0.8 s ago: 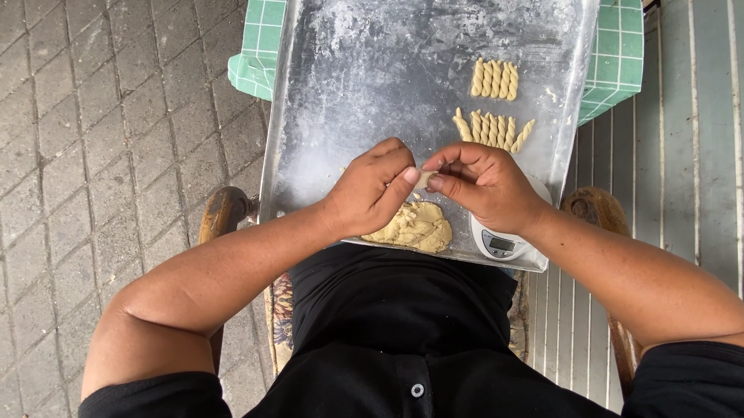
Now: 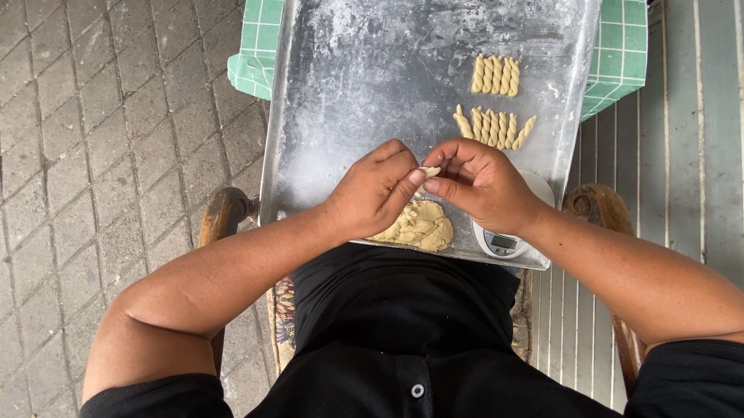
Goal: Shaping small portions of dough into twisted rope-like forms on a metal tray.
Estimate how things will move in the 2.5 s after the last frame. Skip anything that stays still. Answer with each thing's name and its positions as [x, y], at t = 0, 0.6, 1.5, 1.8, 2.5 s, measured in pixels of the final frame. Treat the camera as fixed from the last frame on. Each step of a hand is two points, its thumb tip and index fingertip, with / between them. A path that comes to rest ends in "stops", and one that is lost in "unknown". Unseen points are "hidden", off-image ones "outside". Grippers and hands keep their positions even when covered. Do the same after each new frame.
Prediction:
left hand: [419, 172]/[411, 184] [414, 166]/[415, 163] [423, 162]/[422, 152] stops
right hand: [428, 185]/[423, 162] [435, 169]/[441, 151] [435, 168]/[435, 151] [434, 170]/[431, 154] [437, 170]/[431, 160]

